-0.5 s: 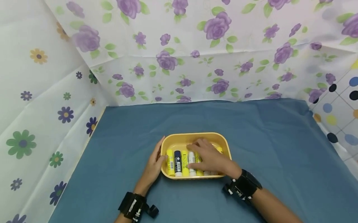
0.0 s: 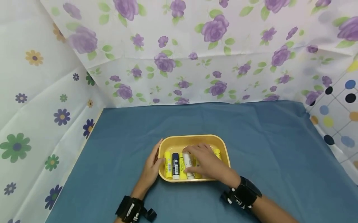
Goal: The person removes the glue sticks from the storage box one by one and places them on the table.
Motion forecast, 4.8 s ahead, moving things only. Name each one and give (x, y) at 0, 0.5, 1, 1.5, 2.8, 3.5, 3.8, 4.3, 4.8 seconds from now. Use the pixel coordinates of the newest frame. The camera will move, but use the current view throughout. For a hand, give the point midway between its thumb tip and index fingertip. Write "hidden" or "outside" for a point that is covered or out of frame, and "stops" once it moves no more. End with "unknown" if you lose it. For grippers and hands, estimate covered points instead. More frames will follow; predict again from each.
white glue stick: (188, 165) (196, 158) (223, 131) (245, 129) (253, 132) stops
right hand: (181, 160) (191, 151) (220, 124) (240, 121) (248, 127) (247, 123) (248, 122) (247, 119) (244, 119)

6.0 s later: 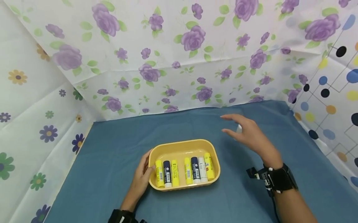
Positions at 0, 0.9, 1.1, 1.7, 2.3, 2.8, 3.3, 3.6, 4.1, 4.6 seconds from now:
right hand: (219, 124) (191, 148) (189, 151) (186, 160) (185, 162) (183, 162) (184, 157) (185, 159) (189, 166) (196, 161)

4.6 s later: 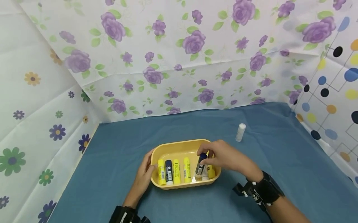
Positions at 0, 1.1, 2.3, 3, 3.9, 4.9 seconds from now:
dark blue glue stick: (201, 165) (221, 144) (241, 146) (247, 144) (246, 147) (246, 148)
right hand: (196, 159) (217, 139) (234, 141) (241, 139) (241, 143) (239, 141)

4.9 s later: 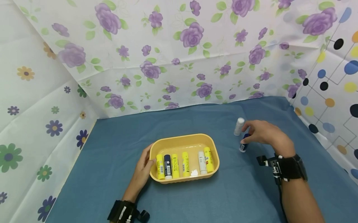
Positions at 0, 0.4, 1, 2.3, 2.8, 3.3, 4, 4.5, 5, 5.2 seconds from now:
right hand: (237, 136) (239, 133) (239, 131) (236, 125) (230, 123) (224, 124) (200, 139) (187, 148) (182, 153) (182, 155)

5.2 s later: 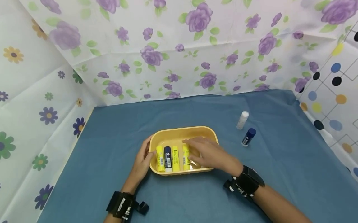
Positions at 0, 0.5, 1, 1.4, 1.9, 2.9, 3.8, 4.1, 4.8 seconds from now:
right hand: (183, 148) (184, 149) (182, 146) (179, 146) (179, 148) (179, 156) (179, 157) (180, 155) (184, 148)

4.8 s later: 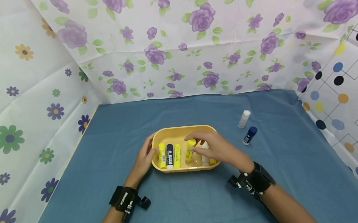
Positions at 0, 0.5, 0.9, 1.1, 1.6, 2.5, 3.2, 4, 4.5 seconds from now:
yellow glue stick: (190, 150) (193, 145) (196, 141) (198, 137) (204, 129) (216, 117) (221, 117) (221, 120) (222, 122)
right hand: (186, 145) (189, 140) (192, 136) (194, 132) (201, 123) (214, 112) (216, 112) (216, 115) (217, 116)

